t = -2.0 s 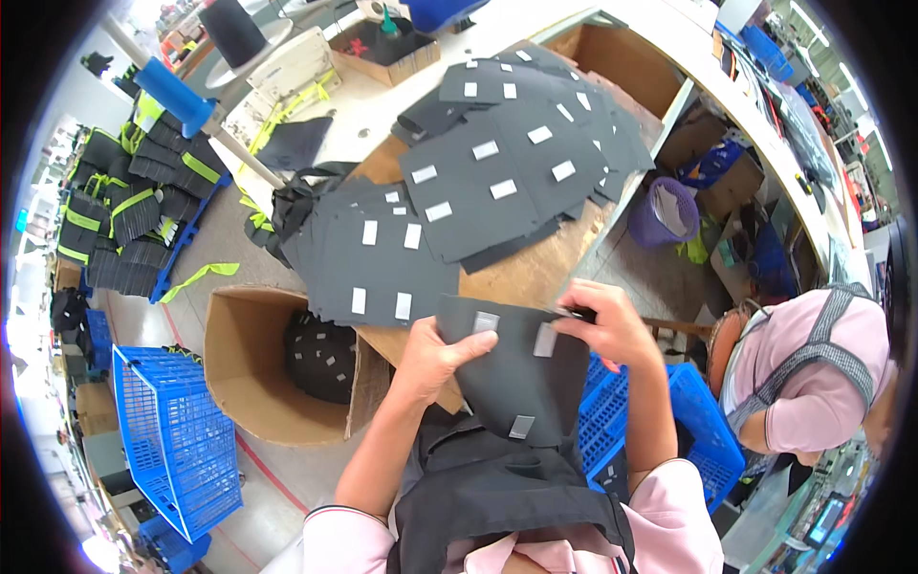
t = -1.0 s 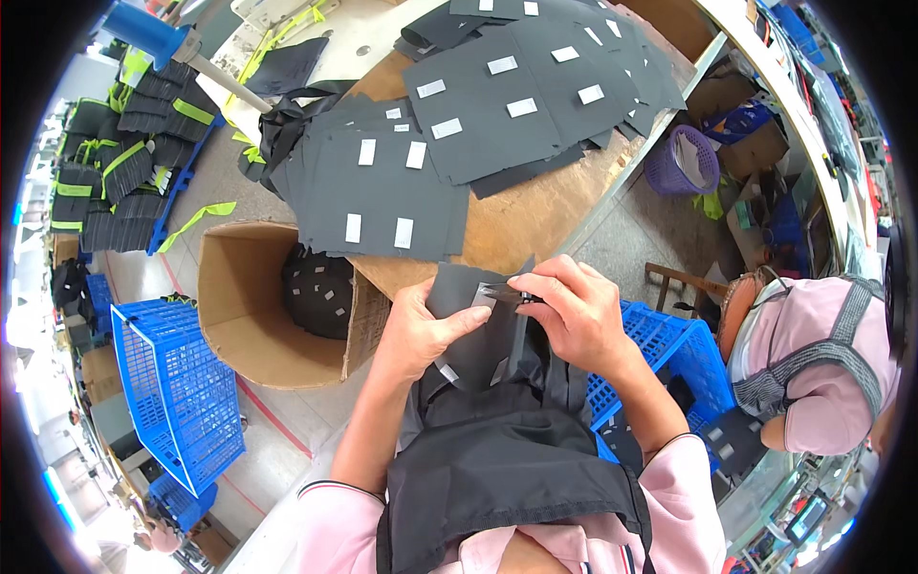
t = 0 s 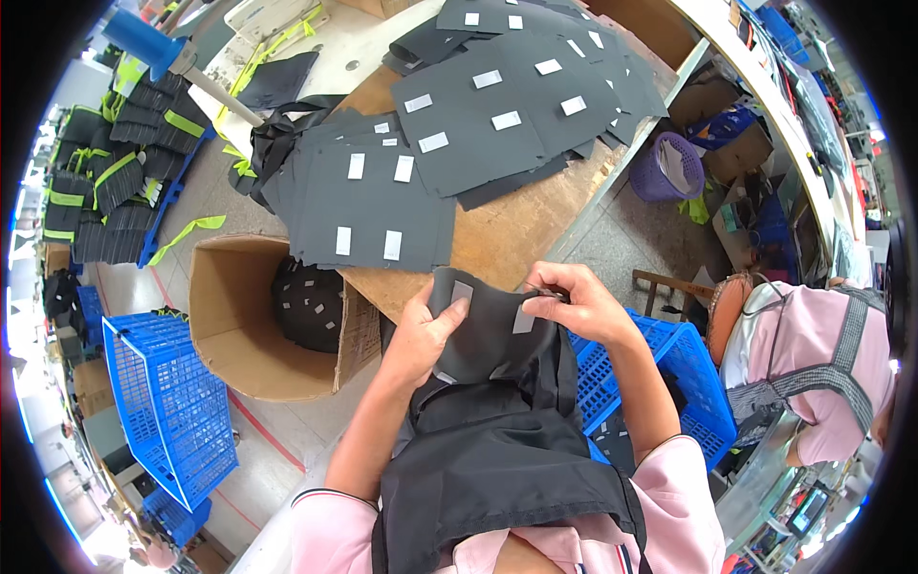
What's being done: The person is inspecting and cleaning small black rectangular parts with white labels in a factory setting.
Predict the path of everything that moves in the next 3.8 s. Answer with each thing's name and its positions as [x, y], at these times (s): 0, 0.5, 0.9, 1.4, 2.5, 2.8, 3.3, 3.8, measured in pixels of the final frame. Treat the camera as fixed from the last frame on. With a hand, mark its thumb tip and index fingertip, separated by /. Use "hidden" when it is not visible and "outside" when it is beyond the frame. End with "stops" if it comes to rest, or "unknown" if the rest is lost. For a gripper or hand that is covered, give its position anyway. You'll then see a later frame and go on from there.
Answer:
thread snips: [549, 293] [531, 313] [528, 312] [521, 309] [518, 318] [517, 317] [516, 318] [525, 321]
right hand: [520, 312]/[527, 297] [528, 323]/[533, 298] [530, 323]/[532, 300] [519, 318]/[522, 298] [511, 324]/[522, 301] [503, 323]/[517, 300] [508, 327]/[519, 305] [510, 325]/[523, 304]

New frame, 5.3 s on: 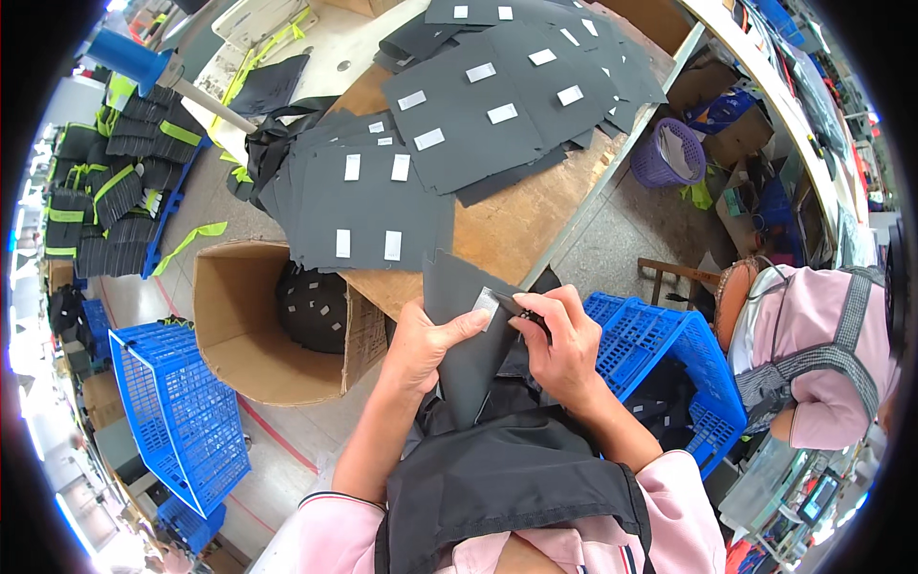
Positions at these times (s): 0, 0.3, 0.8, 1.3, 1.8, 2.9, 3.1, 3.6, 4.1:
black panel with white labels: [470, 337] [469, 341] [467, 341] [491, 354] [482, 347] [352, 230] [352, 223] [356, 221] [367, 220]
thread snips: [522, 311] [520, 323] [517, 319] [533, 306] [516, 331] [516, 249] [515, 265] [490, 240] [487, 202]
left hand: [487, 313]/[479, 296] [487, 317]/[479, 300] [487, 321]/[479, 305] [479, 312]/[481, 299] [476, 308]/[457, 302] [335, 206]/[287, 184] [333, 203]/[272, 205] [335, 205]/[266, 208] [343, 209]/[328, 191]
right hand: [517, 319]/[524, 297] [521, 333]/[528, 308] [522, 329]/[526, 308] [508, 314]/[519, 313] [517, 342]/[521, 317] [507, 256]/[516, 232] [507, 275]/[512, 252] [475, 240]/[479, 200] [478, 205]/[475, 164]

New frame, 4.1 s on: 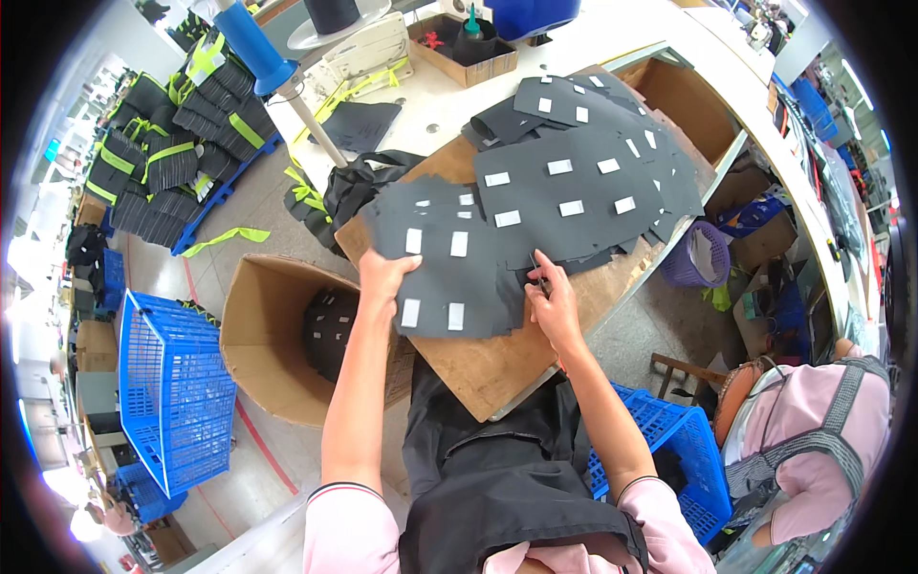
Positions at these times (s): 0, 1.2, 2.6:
thread snips: [542, 286] [595, 224] [588, 347]
black panel with white labels: [535, 194] [538, 195] [518, 329]
left hand: [417, 261]/[405, 241] [493, 219]/[480, 168] [545, 336]/[546, 329]
right hand: [534, 287]/[539, 250] [580, 232]/[604, 212] [574, 361]/[601, 338]

